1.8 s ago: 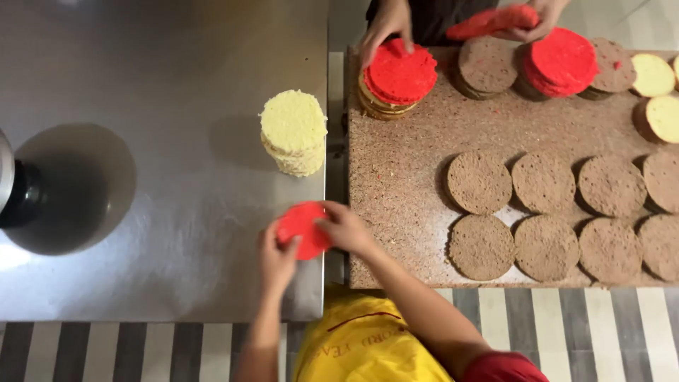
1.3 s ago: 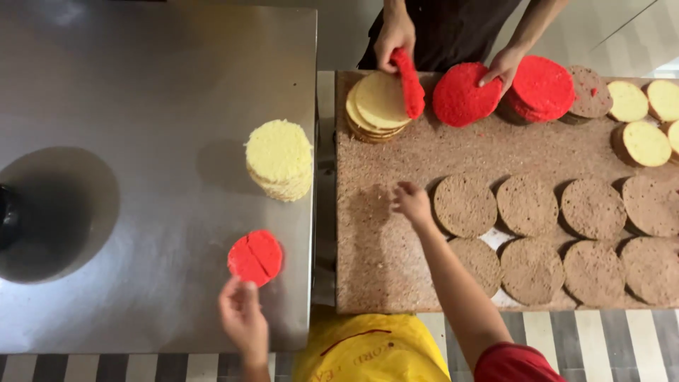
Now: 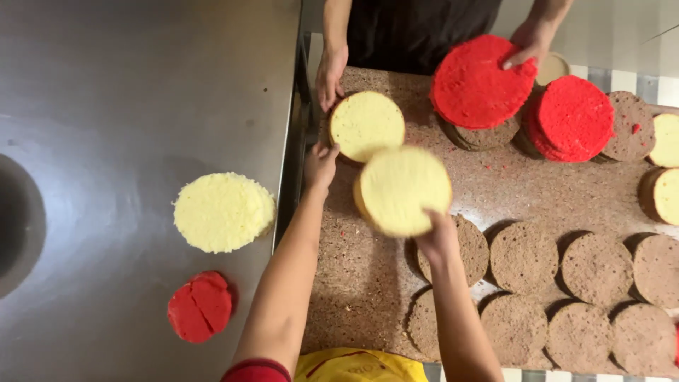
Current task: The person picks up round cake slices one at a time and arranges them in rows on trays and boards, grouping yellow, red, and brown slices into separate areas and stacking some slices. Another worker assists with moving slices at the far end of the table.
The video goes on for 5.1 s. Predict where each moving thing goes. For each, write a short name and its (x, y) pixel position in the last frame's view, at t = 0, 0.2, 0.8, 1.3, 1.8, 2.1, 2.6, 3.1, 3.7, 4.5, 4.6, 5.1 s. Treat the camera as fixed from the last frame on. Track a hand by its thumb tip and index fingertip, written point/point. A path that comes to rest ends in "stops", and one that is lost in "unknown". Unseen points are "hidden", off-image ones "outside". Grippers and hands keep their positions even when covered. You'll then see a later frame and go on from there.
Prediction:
small red cake slice with straight split: (199, 308) (199, 308) (199, 308) (199, 308) (199, 308) (199, 308) (199, 308) outside (254, 325) (274, 381) stops
large yellow cake slice: (405, 191) (412, 295) (403, 319) (418, 289) (405, 230) (394, 227) (426, 347) stops
large yellow cake slice: (363, 196) (378, 304) (393, 358) outside stops
small yellow cake slice: (217, 212) (217, 212) (217, 212) (217, 212) (217, 212) (217, 212) (217, 212) (217, 212) (217, 212) (260, 259) (239, 325) (260, 356)
left hand: (332, 143)/(327, 139) (347, 160)/(342, 149) (369, 314)/(345, 290) (371, 289)/(352, 271) (403, 326)/(410, 289) (413, 320)/(410, 281) (237, 310)/(198, 315) outside/(239, 367) (249, 296)/(241, 288) (246, 287)/(217, 257) (228, 344)/(199, 316) (251, 361)/(236, 347)
right hand: (421, 209)/(430, 191) (440, 301)/(432, 281) (400, 312)/(404, 270) (405, 274)/(402, 245) (399, 216)/(388, 192) (395, 217)/(385, 179) (313, 280)/(304, 257) (289, 368)/(292, 338) (282, 302)/(291, 289) (275, 278)/(282, 254) (252, 348)/(254, 306) (312, 349)/(317, 326)

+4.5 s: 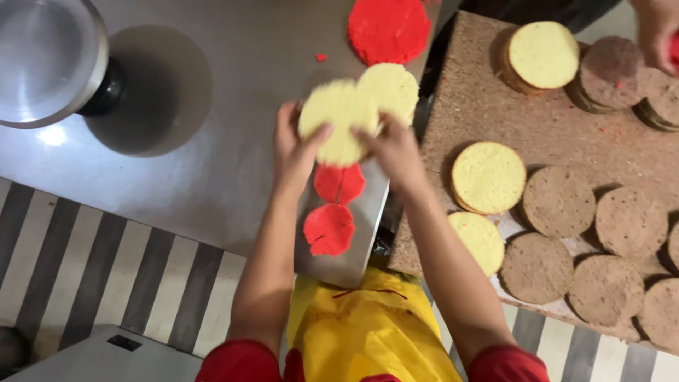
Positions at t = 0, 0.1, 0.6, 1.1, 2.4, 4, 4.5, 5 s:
small yellow cake slice: (338, 122) (308, 177) (308, 224) (328, 169) (327, 87) stops
small yellow cake slice: hidden hidden (232, 282) (292, 178) stops
small yellow cake slice: (389, 91) (389, 91) (389, 91) (389, 91) (269, 158) (274, 66) stops
small yellow cake slice: hidden hidden hidden hidden (430, 88) outside outside outside
small yellow cake slice: hidden hidden hidden hidden hidden (449, 35) outside outside
left hand: (329, 125)/(306, 101) (304, 177)/(281, 155) (312, 218)/(299, 207) (338, 145)/(321, 129) (279, 158)/(269, 148) (237, 142)/(229, 119) unknown
right hand: (356, 123)/(363, 111) (326, 178)/(331, 150) (369, 216)/(376, 200) (442, 132)/(448, 128) (442, 100)/(477, 89) (489, 37)/(504, 1) outside (510, 29)/(525, 38)

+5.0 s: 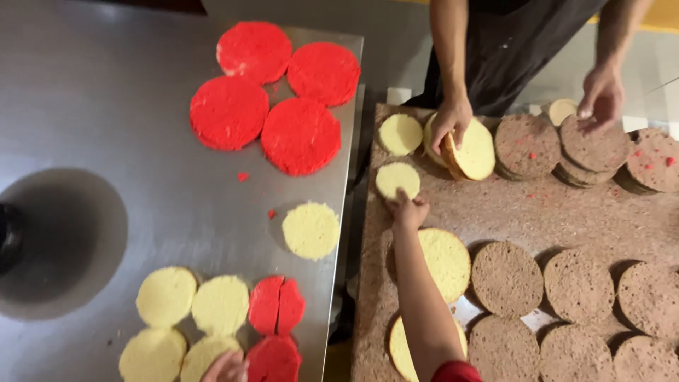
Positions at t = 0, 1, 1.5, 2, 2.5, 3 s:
small yellow cake slice: (398, 181) outside stops
small yellow cake slice: (311, 230) (320, 247) (221, 367) (257, 288) (215, 242) hidden
small yellow cake slice: hidden (303, 273) outside (223, 373) (191, 300) hidden
left hand: outside/(226, 364) outside outside outside/(207, 377) (216, 373)/(222, 360) outside
right hand: (400, 185)/(413, 188) (313, 263)/(318, 232) (216, 371)/(214, 339) (257, 290)/(243, 264) outside outside

